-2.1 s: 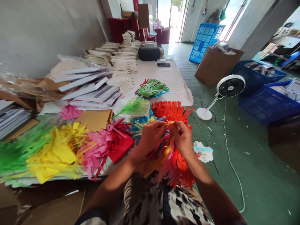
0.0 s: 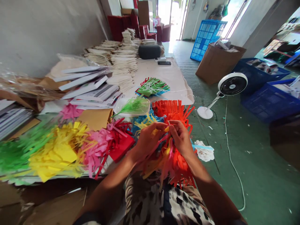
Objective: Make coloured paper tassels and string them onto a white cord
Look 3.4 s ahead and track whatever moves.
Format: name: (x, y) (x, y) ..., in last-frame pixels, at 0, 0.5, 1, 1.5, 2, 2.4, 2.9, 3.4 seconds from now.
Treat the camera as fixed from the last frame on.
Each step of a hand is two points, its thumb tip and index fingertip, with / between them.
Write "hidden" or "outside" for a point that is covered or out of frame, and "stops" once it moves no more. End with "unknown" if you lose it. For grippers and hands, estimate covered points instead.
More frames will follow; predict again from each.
bunch of coloured tassels on white cord: (165, 157) (166, 158) (165, 155) (158, 158) (163, 157) (161, 157) stops
yellow paper tassel: (154, 125) (151, 130) (148, 145) (142, 149) (145, 149) stops
green paper tassel: (134, 105) (134, 105) (131, 107) (164, 121) (165, 129) stops
left hand: (165, 130)/(167, 128) (164, 137)/(169, 126) (118, 116)/(116, 110) (156, 121)/(157, 120) (169, 124)/(167, 121) (167, 124)/(167, 122) (166, 125)/(167, 123) (166, 126)/(167, 126)

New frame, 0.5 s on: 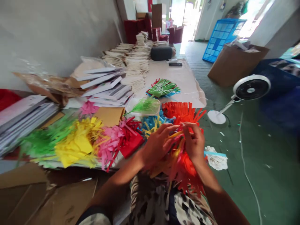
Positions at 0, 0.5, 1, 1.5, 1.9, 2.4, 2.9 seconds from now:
bunch of coloured tassels on white cord: (174, 159) (173, 157) (166, 159) (171, 158) (169, 158) stops
yellow paper tassel: (160, 130) (156, 144) (152, 148) (154, 149) stops
green paper tassel: (144, 106) (142, 107) (174, 123) (175, 130) stops
left hand: (173, 138)/(179, 128) (129, 115)/(128, 108) (166, 122)/(167, 121) (179, 126)/(177, 123) (177, 126)/(177, 123) (177, 127)/(178, 125) (177, 128)/(177, 127)

